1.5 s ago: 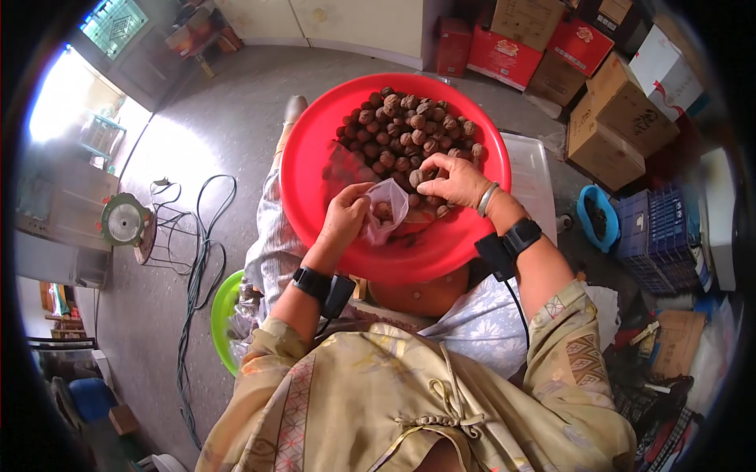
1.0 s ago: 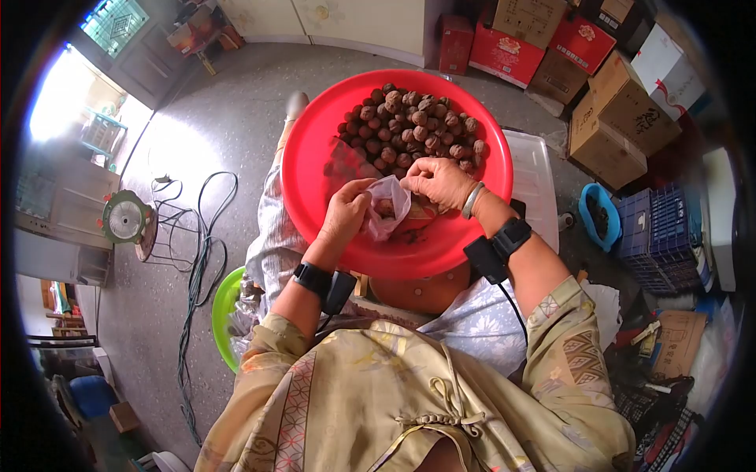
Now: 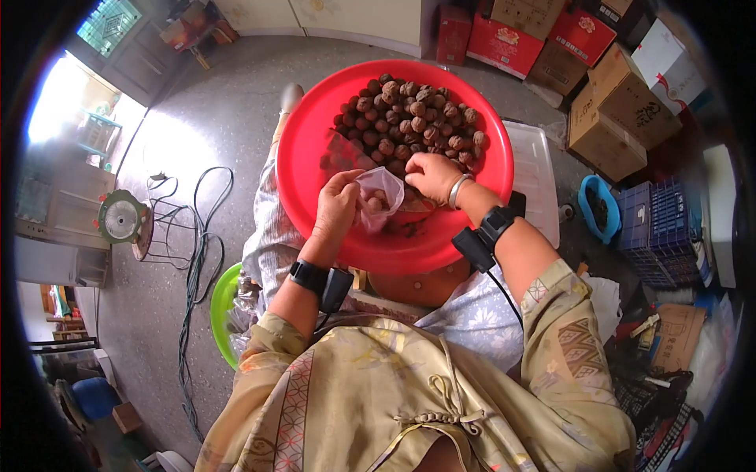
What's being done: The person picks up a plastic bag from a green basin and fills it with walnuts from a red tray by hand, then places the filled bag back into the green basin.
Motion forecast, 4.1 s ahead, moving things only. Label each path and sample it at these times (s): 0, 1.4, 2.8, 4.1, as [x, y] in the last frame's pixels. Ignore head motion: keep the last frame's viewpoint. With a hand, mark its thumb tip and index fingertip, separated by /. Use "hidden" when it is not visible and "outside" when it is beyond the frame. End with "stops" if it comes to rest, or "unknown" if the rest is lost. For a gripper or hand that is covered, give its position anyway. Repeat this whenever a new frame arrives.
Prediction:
right hand: [404, 179]/[407, 172] [414, 222]/[414, 218] [387, 174]/[388, 167] [447, 209]/[438, 200]

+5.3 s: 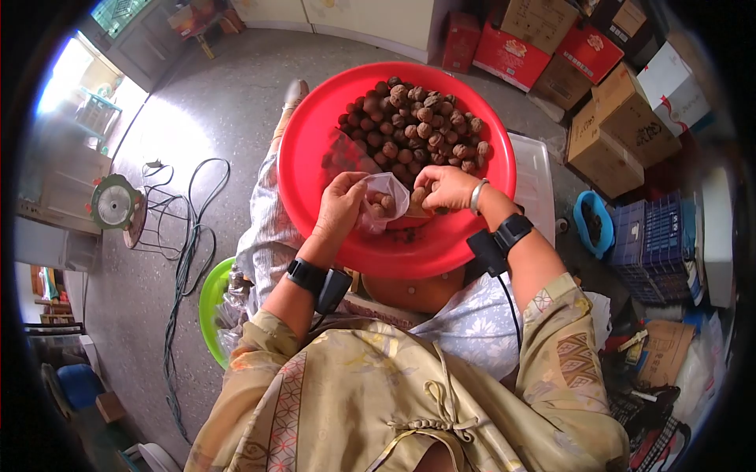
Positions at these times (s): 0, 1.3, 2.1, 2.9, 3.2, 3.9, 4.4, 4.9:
walnut: [418, 196] [420, 183] [419, 170] hidden hidden hidden hidden hidden
right hand: [424, 204]/[417, 192] [412, 165]/[415, 169] [404, 175]/[406, 165] [425, 166]/[427, 159] [433, 194]/[424, 185] [432, 211]/[418, 201] [435, 217]/[424, 206] [428, 244]/[433, 231]

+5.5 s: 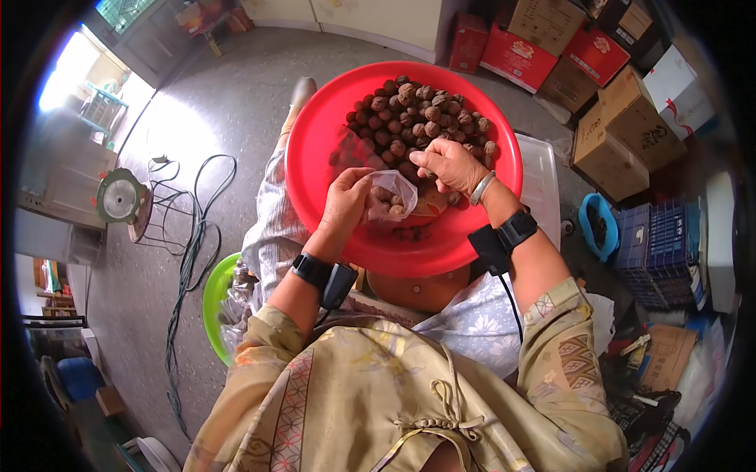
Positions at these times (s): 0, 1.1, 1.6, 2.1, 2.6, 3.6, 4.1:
small clear plastic bag: [390, 197] [390, 197] [390, 197] [390, 199] [387, 197] [393, 212] [394, 213]
left hand: [368, 176]/[374, 174] [370, 176]/[376, 174] [370, 176]/[375, 173] [370, 176]/[374, 172] [369, 176]/[373, 177] [375, 187]/[375, 189] [379, 189]/[378, 191]
right hand: [412, 157]/[425, 165] [394, 160]/[406, 167] [402, 159]/[412, 169] [391, 172]/[397, 166] [408, 189]/[407, 188] [458, 201]/[448, 197] [461, 223]/[456, 217]

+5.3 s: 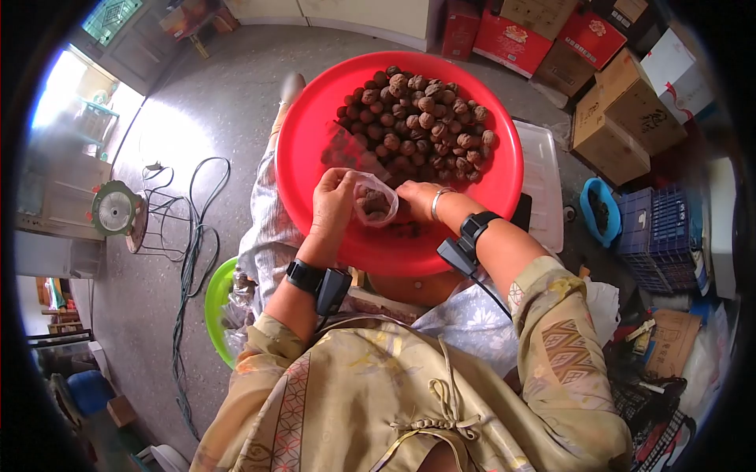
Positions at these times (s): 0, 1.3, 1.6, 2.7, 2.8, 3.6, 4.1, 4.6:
small clear plastic bag: [373, 201] [368, 203] [374, 206] [392, 205] [395, 206] [402, 200] [403, 205] [399, 206]
left hand: [354, 172]/[358, 175] [351, 172]/[356, 173] [353, 173]/[355, 179] [375, 194]/[377, 168] [375, 200]/[382, 180] [382, 190]/[376, 172] [382, 195]/[380, 190] [380, 195]/[380, 194]
right hand: [410, 210]/[398, 198] [377, 210]/[382, 201] [390, 219]/[390, 211] [417, 206]/[412, 204] [422, 200]/[417, 198] [431, 183]/[425, 179] [421, 181]/[418, 178] [412, 187]/[413, 185]

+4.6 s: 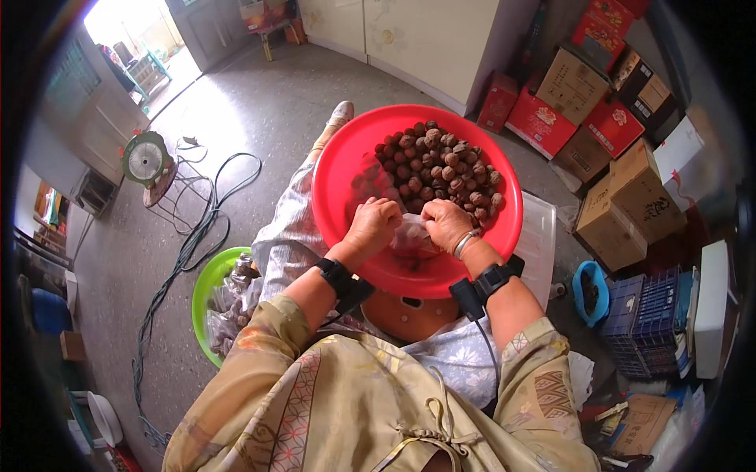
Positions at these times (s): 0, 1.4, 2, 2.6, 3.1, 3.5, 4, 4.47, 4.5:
small clear plastic bag: [410, 235] [218, 207] [185, 259] [217, 273] [218, 266] hidden hidden hidden hidden
small clear plastic bag: [371, 185] [371, 185] [371, 185] [371, 185] [371, 185] [371, 185] [379, 191] [376, 205] [374, 204]
left hand: [397, 221]/[397, 221] [198, 201]/[199, 199] [178, 259]/[176, 259] [226, 290]/[228, 288] [231, 277]/[231, 273] [277, 204]/[283, 198] [381, 222]/[381, 207] [375, 214]/[371, 213] [373, 211]/[369, 212]
right hand: [424, 222]/[426, 221] [421, 207]/[424, 199] [432, 205]/[432, 198] [429, 208]/[429, 204] [426, 215]/[428, 210] [415, 229]/[419, 213] [393, 217]/[395, 216] [405, 195]/[410, 197] [410, 192]/[418, 192]

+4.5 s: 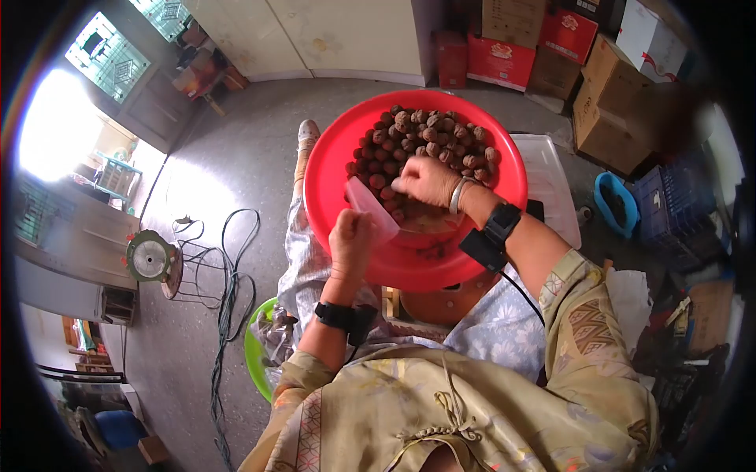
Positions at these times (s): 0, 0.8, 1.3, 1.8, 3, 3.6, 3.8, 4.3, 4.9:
small clear plastic bag: [371, 211] [368, 220] [344, 197] [376, 236] [395, 220] [391, 220] [390, 220] [390, 225] [384, 225]
red plastic basin of walnuts: [416, 189] [411, 189] [409, 189] [410, 191] [400, 196] stops
left hand: [371, 219]/[368, 222] [361, 238]/[358, 241] [332, 204]/[329, 209] [385, 253]/[379, 256] [390, 233]/[375, 235] [384, 229]/[374, 234] [376, 225]/[368, 232] [362, 220]/[363, 217] [362, 222]/[363, 217]
right hand: [398, 187]/[406, 183] [505, 163]/[513, 157] [509, 195]/[512, 198] [502, 155]/[510, 160] [387, 222]/[389, 226] [381, 222]/[385, 225] [380, 221]/[385, 223] [411, 212]/[415, 213] [490, 188]/[488, 182]

